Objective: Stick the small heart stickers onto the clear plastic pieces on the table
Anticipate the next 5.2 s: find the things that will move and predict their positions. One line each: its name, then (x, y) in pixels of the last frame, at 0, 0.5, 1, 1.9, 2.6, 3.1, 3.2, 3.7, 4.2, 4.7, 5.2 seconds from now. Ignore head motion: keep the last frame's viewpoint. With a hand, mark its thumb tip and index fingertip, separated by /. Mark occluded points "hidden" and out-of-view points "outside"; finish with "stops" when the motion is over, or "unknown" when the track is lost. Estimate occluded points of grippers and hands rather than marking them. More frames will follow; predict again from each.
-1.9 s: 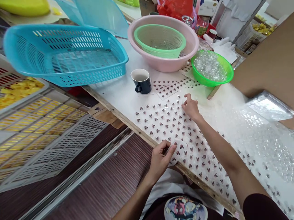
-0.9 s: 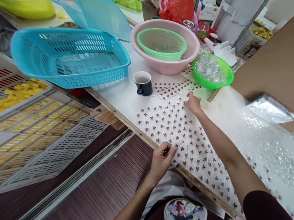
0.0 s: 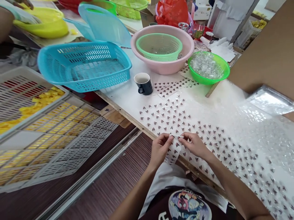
right hand: (179, 139)/(180, 142) (178, 131)/(179, 125) (190, 105)/(196, 100) (192, 97)/(192, 98) (188, 100)/(189, 99) (178, 138)/(180, 140) (178, 138)/(179, 142) (182, 138)/(181, 139) (176, 131)/(181, 120) (193, 108)/(198, 102) (192, 110)/(192, 103)

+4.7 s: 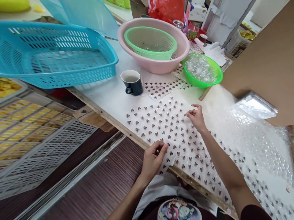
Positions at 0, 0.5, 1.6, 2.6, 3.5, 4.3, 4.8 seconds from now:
right hand: (187, 113)/(192, 106) (186, 114)/(185, 107) (176, 133)/(176, 132) (169, 141)/(169, 131) (188, 112)/(190, 104) (187, 106)/(186, 108) (185, 108)/(185, 107)

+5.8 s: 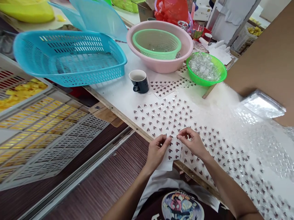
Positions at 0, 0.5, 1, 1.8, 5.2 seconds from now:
right hand: (179, 136)/(180, 137) (177, 125)/(182, 116) (193, 99)/(199, 95) (192, 99)/(194, 93) unknown

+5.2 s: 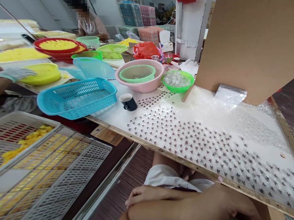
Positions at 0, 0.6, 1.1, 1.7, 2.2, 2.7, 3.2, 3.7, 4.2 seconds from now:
white sticker backing strip: hidden hidden (178, 153) (169, 159) (169, 156) (159, 148) stops

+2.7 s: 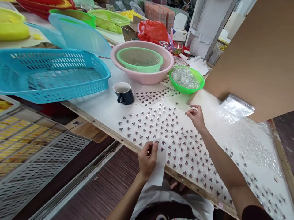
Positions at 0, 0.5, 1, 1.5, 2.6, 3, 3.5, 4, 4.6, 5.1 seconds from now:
white sticker backing strip: (159, 163) (158, 161) (159, 160) (159, 161) (159, 162) (166, 169) (166, 172) stops
left hand: (156, 144)/(157, 149) (154, 146)/(156, 148) (155, 146)/(157, 147) (156, 146)/(157, 148) (157, 144)/(157, 149) (164, 146)/(162, 156) (171, 148)/(169, 154) (169, 147)/(169, 150) stops
right hand: (187, 112)/(192, 107) (180, 105)/(183, 100) (179, 106)/(179, 100) (181, 105)/(181, 105) (178, 111)/(178, 113) (171, 144)/(174, 146) (176, 148)/(178, 149) (177, 145)/(176, 143) (176, 147)/(176, 145) (177, 145)/(178, 146)

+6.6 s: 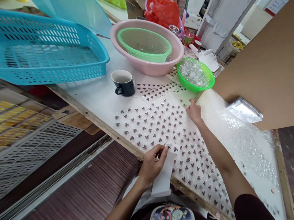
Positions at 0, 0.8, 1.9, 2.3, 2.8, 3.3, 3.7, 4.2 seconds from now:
white sticker backing strip: (164, 171) (165, 169) (165, 174) (165, 176) (164, 177) stops
left hand: (166, 149)/(166, 154) (166, 149)/(166, 154) (167, 148)/(167, 147) (166, 146)/(165, 152) (166, 147)/(165, 154) stops
right hand: (188, 109)/(188, 101) (192, 106)/(190, 107) (174, 149)/(176, 152) (175, 148)/(174, 147) (177, 147)/(175, 149) (178, 144)/(179, 138) (189, 126)/(195, 120) (186, 118)/(188, 112)

